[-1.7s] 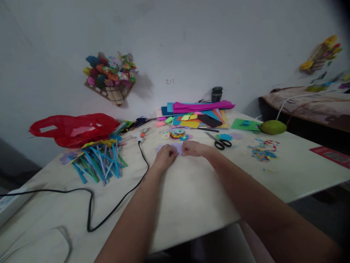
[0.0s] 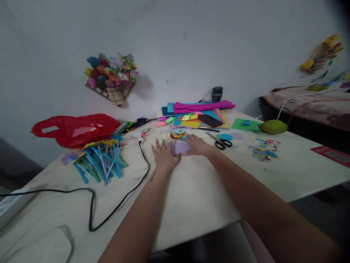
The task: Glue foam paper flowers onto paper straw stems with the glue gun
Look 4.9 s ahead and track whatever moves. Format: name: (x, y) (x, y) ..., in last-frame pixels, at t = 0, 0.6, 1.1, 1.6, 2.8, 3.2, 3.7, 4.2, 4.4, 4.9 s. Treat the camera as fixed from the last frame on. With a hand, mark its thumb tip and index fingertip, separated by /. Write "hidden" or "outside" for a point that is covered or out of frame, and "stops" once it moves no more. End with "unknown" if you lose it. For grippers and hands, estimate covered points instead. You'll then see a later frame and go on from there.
lavender paper strip: (179, 148) (179, 148) (177, 150) (175, 148) (174, 148) (174, 149) stops
left hand: (180, 154)/(172, 142) (174, 153)/(169, 153) (173, 156)/(170, 155) (173, 156)/(170, 156) (169, 153)/(166, 152) (165, 154)/(162, 154) (164, 156)/(161, 156) (163, 155)/(160, 154) (163, 155)/(160, 156) (164, 157)/(160, 158)
right hand: (184, 155)/(183, 138) (186, 154)/(186, 140) (182, 155)/(179, 147) (178, 155)/(178, 154) (175, 154)/(179, 140) (175, 155)/(178, 142) (176, 155)/(179, 144) stops

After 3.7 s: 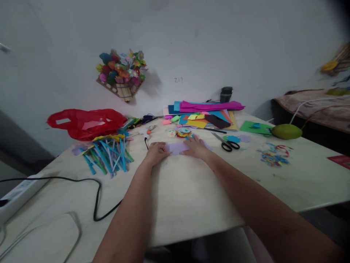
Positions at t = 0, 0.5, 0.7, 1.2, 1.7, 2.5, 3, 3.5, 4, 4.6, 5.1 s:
left hand: (169, 154)/(166, 153) (168, 153)/(165, 152) (168, 153)/(165, 154) (169, 155)/(165, 155) (166, 153)/(160, 144) (175, 151)/(170, 143) (166, 149)/(163, 140) (179, 148)/(177, 139) (183, 152)/(181, 144) stops
right hand: (181, 153)/(184, 143) (180, 153)/(184, 144) (180, 153)/(184, 144) (180, 153)/(184, 144) (181, 153)/(185, 139) (181, 154)/(185, 138) (186, 153)/(188, 142) (188, 152)/(191, 152) (188, 154)/(190, 155) (193, 152)/(193, 153) (198, 153)/(197, 153)

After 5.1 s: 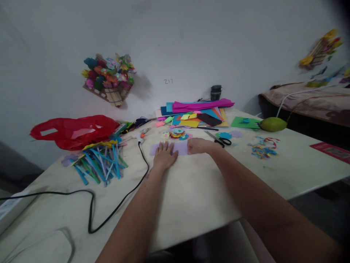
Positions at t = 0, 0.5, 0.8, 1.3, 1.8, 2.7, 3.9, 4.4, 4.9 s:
right hand: (192, 153)/(191, 153) (193, 153)/(192, 153) (194, 153)/(193, 153) (196, 153)/(194, 153) (197, 153)/(195, 153) (195, 154)/(205, 151) (187, 155)/(189, 155) (188, 155)/(190, 155) (192, 154)/(200, 153)

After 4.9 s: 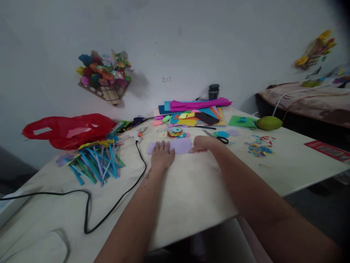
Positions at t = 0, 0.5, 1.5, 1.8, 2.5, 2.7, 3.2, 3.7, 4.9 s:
lavender paper strip: (176, 147) (177, 146) (171, 147) (170, 145) (169, 144) (169, 144) (169, 144) (170, 145) (172, 144)
left hand: (174, 149)/(168, 143) (173, 149)/(168, 140) (197, 157)/(190, 149) (190, 154)/(184, 147) (184, 155)/(175, 149) (181, 155)/(175, 149) (181, 155)/(173, 150) (173, 153)/(162, 151) (174, 152)/(173, 149)
right hand: (190, 153)/(198, 152) (190, 153)/(201, 152) (186, 142)/(192, 146) (185, 145)/(186, 148) (180, 142)/(178, 134) (177, 147)/(177, 136) (176, 148)/(178, 137) (178, 148)/(181, 137) (190, 149)/(192, 134)

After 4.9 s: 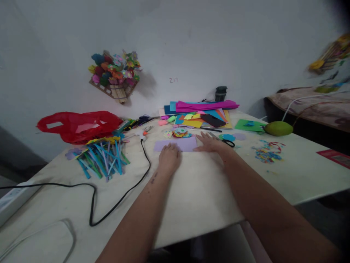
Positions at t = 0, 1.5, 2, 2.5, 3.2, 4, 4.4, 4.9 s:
right hand: (194, 150)/(197, 135) (189, 149)/(188, 151) (190, 149)/(187, 151) (185, 149)/(184, 151) (184, 149)/(184, 150) (181, 150)/(185, 149) stops

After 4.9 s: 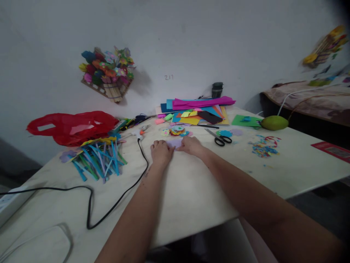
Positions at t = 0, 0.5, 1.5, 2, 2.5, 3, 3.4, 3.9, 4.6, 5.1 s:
right hand: (177, 148)/(183, 149) (177, 149)/(183, 148) (191, 148)/(193, 147) (194, 149)/(195, 147) (194, 149)/(195, 147) (195, 149)/(196, 147) (195, 148)/(201, 144) (195, 148)/(204, 145) (189, 138)/(191, 138) (177, 149)/(178, 149)

